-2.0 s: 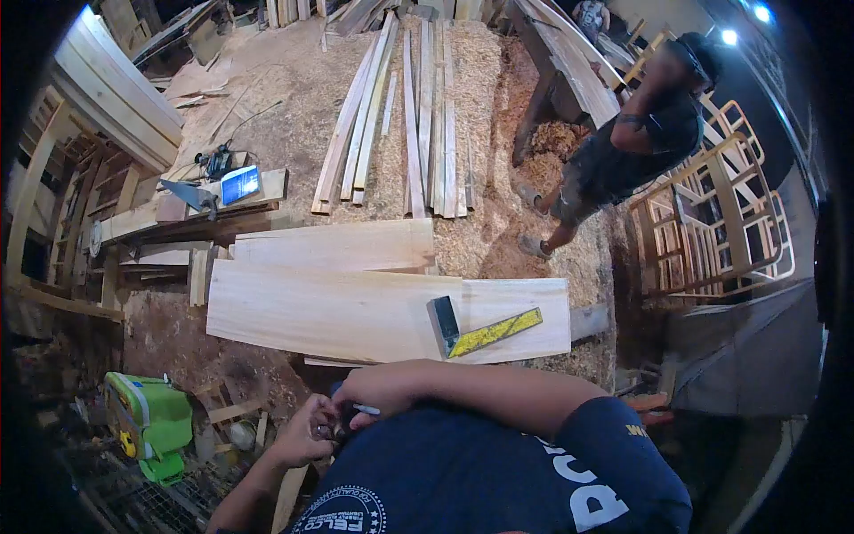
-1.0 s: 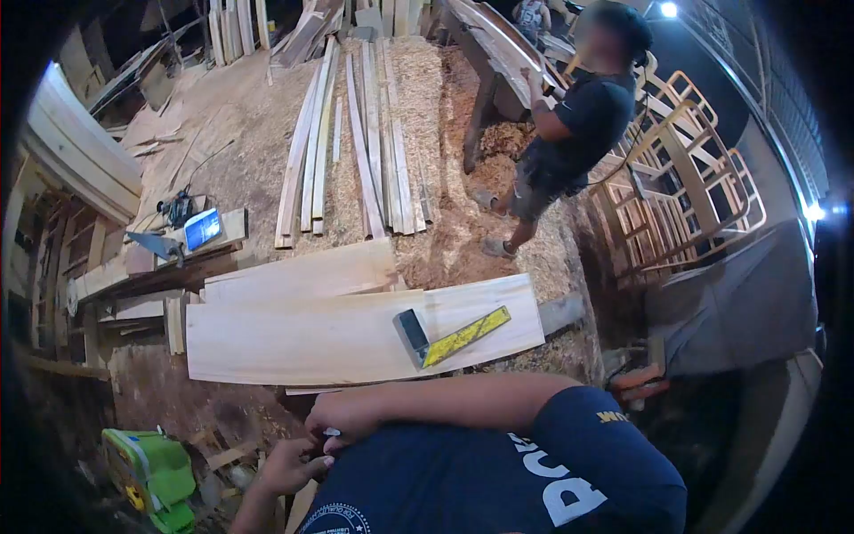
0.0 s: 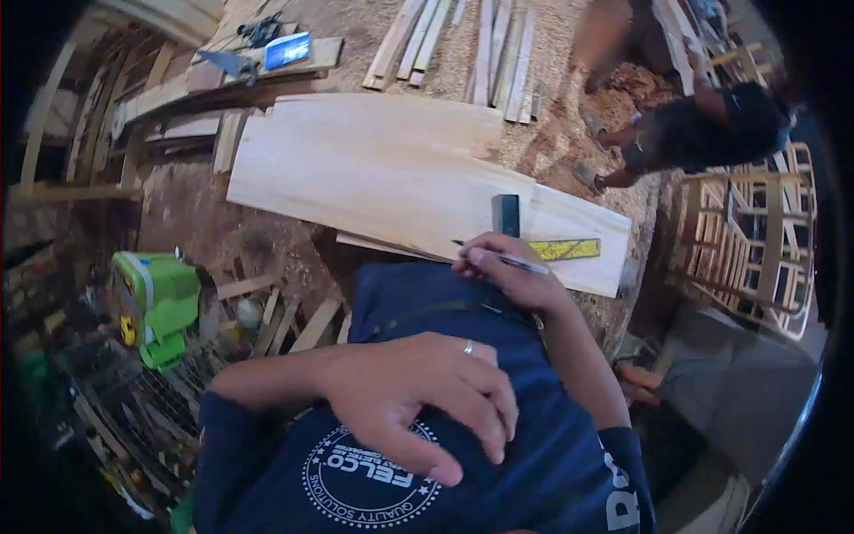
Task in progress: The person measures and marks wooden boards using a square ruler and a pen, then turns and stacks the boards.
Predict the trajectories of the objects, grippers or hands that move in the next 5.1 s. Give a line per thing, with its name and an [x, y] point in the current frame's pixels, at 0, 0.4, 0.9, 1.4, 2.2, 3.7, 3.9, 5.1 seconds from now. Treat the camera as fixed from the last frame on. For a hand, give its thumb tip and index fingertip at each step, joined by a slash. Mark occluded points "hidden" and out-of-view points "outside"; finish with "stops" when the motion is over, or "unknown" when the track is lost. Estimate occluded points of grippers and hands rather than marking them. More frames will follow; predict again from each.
yellow try square with black handle: [544, 247] [544, 247] [531, 245] [517, 236] [544, 241] [564, 238] [489, 187] [493, 194]
ballpoint pen: [507, 259] [538, 258] [541, 254] [528, 262] [565, 269] [595, 276] [611, 283] [538, 247]
left hand: [446, 484]/[498, 454] [498, 361]/[506, 345] [442, 338]/[456, 321] [402, 307]/[413, 296] [455, 331]/[462, 327] [548, 209]/[556, 168] [471, 162]/[472, 129] [492, 163]/[493, 140]
right hand: [471, 254]/[460, 256] [517, 259]/[526, 234] [536, 266]/[533, 238] [523, 261]/[519, 236] [553, 270]/[556, 249] [571, 244]/[552, 241] [607, 248]/[584, 232] [527, 222]/[522, 212]

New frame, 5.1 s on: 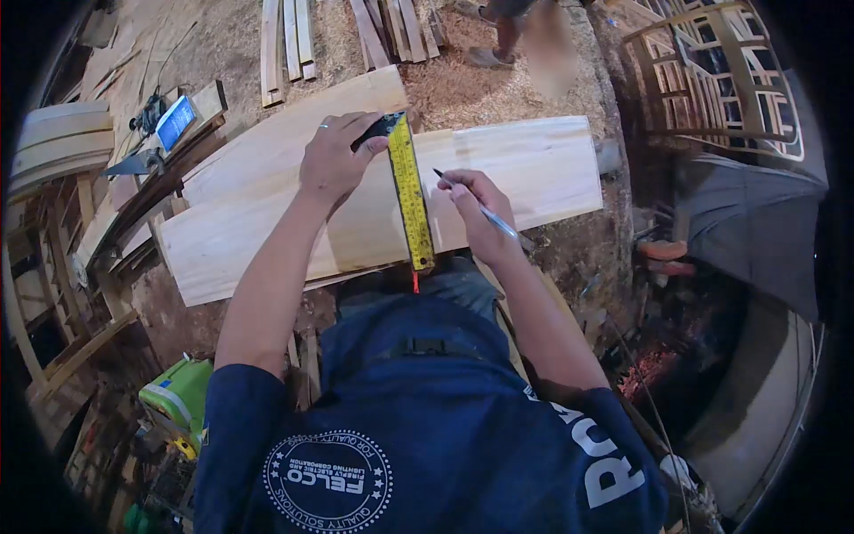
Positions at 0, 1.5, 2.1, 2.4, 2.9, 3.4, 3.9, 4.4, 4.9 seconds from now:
yellow try square with black handle: [406, 174] [407, 175] [402, 169] [378, 210] [552, 161] stops
ballpoint pen: [483, 210] [469, 266] [464, 236] [446, 242] [560, 223] [478, 219] [479, 123] [425, 96] [415, 115]
wide pale wooden board: [310, 224] [310, 224] [310, 224] [310, 224] [322, 222] [316, 222] [309, 191] [304, 183] [309, 189]
left hand: [387, 142]/[378, 114] [388, 142]/[376, 114] [362, 150]/[346, 123] [341, 236]/[324, 213] [176, 270]/[164, 272] [175, 259]/[190, 261] [176, 254]/[184, 241] [184, 223]/[196, 218] [194, 213]/[206, 213]
right hand: [456, 190]/[447, 178] [447, 258]/[445, 252] [430, 236]/[446, 201] [436, 252]/[437, 211] [545, 214]/[567, 197] [457, 200]/[472, 196] [450, 119]/[460, 126] [405, 97]/[424, 102] [405, 114]/[421, 122]

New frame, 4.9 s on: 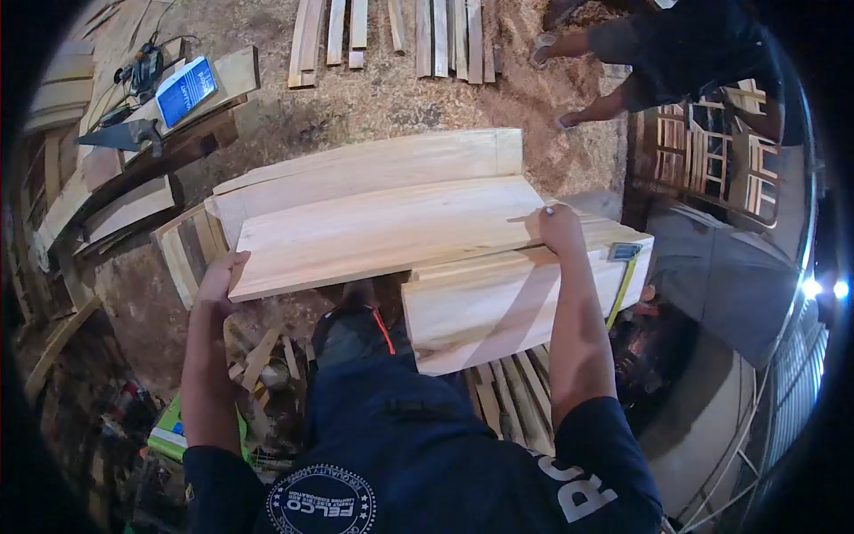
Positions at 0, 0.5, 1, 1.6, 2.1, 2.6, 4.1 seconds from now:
ballpoint pen: [550, 211] [556, 207] [570, 207] [571, 208] [565, 213] [567, 208] [567, 198]
wide pale wooden board: [390, 234] [388, 234] [383, 230] [384, 230] [390, 229] [398, 217] [386, 212]
left hand: [244, 252]/[255, 249] [253, 240]/[261, 238] [248, 234]/[258, 230] [250, 236]/[258, 235] [243, 233]/[258, 234] [241, 229]/[256, 230] [234, 216]/[244, 211]
right hand: [544, 209]/[550, 217] [547, 200]/[551, 210] [556, 197]/[557, 204] [557, 200]/[558, 202] [557, 196]/[557, 196] [565, 189]/[560, 201] [563, 177]/[555, 186]

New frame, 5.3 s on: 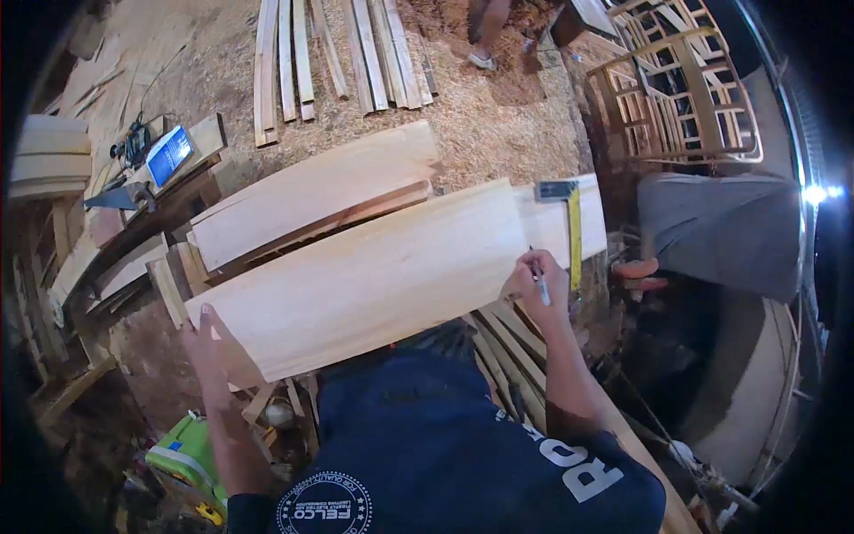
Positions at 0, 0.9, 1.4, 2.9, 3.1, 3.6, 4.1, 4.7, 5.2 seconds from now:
yellow try square with black handle: [574, 224] [502, 242] [454, 227] [451, 235] stops
ballpoint pen: [540, 280] [612, 270] [549, 226] [545, 227] [545, 228] [562, 224] [566, 237] stops
wide pale wooden board: [371, 284] [464, 263] stops
left hand: [203, 308]/[197, 308] [508, 260]/[479, 218] [461, 262]/[451, 236] [472, 245]/[449, 233] stops
right hand: [523, 264]/[526, 261] [581, 277]/[576, 265] [527, 222]/[540, 205] [526, 217]/[531, 207] [525, 219]/[532, 207] [546, 205]/[542, 199] [543, 234]/[539, 225] stops

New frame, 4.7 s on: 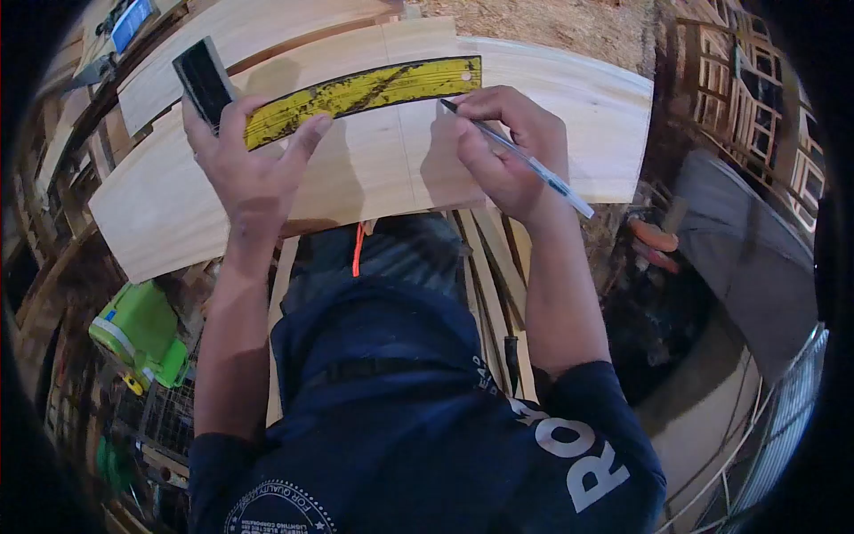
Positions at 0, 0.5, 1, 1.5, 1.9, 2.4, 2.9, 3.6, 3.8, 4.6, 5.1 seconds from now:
yellow try square with black handle: [336, 95] [329, 99] [335, 95] [335, 96] [332, 96] [280, 180] [393, 85] [398, 90] [398, 91] [399, 87] [395, 83]
ballpoint pen: [518, 155] [519, 150] [519, 153] [515, 151] [526, 132] [406, 268] [493, 212] [489, 178] [491, 174] [491, 161] [474, 213]
left hand: [324, 124]/[269, 99] [317, 120]/[259, 101] [315, 119]/[262, 100] [315, 119]/[260, 100] [313, 122]/[253, 100] [245, 140]/[260, 89] [312, 48]/[308, 7] [333, 40]/outside stops
right hand: [463, 129]/[468, 113] [463, 128]/[468, 110] [462, 129]/[469, 113] [459, 125]/[468, 116] [467, 115]/[472, 100] [364, 232]/[365, 209] [470, 179]/[501, 142] [457, 151]/[452, 128] [462, 147]/[454, 127] [462, 135]/[455, 120] [450, 182]/[451, 165]

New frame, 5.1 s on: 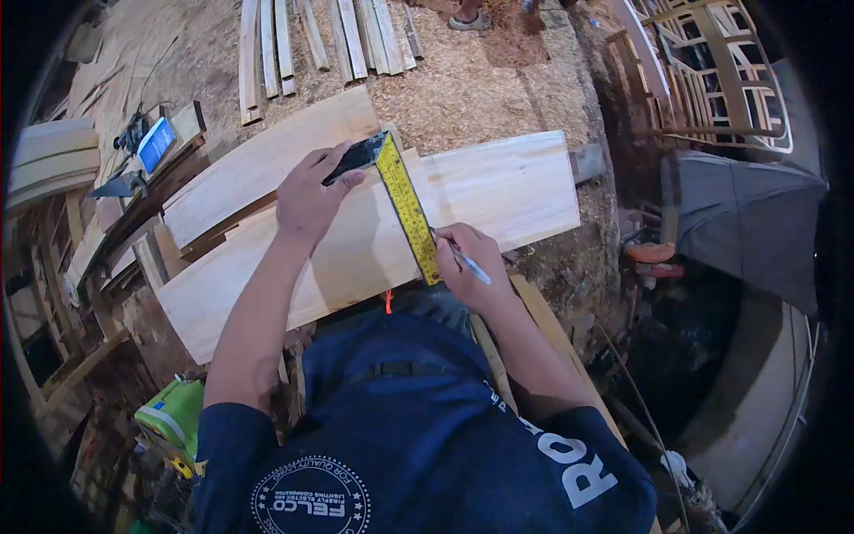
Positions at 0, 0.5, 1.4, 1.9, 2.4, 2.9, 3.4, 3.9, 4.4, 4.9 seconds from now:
yellow try square with black handle: [400, 195] [403, 196] [403, 198] [400, 201] [280, 255] [217, 223] [226, 305] [187, 304] [184, 313] [185, 312]
ballpoint pen: [462, 258] [446, 191] [433, 152] [492, 285] [413, 198] [462, 273] [353, 259] [196, 227] [172, 250] [174, 250]
left hand: [365, 177]/[348, 144] [364, 177]/[346, 146] [363, 178]/[347, 147] [354, 181]/[339, 151] [233, 291]/[214, 273] [225, 280]/[214, 276] [255, 261]/[274, 245] [201, 297]/[177, 281] [186, 276]/[158, 265] [185, 276]/[160, 266]
right hand: [443, 243]/[442, 234] [419, 179]/[419, 177] [406, 152]/[405, 153] [463, 277]/[458, 269] [391, 197]/[385, 184] [436, 267]/[431, 254] [319, 265]/[322, 239] [189, 244]/[190, 236] [169, 266]/[172, 256] [170, 265]/[173, 255]

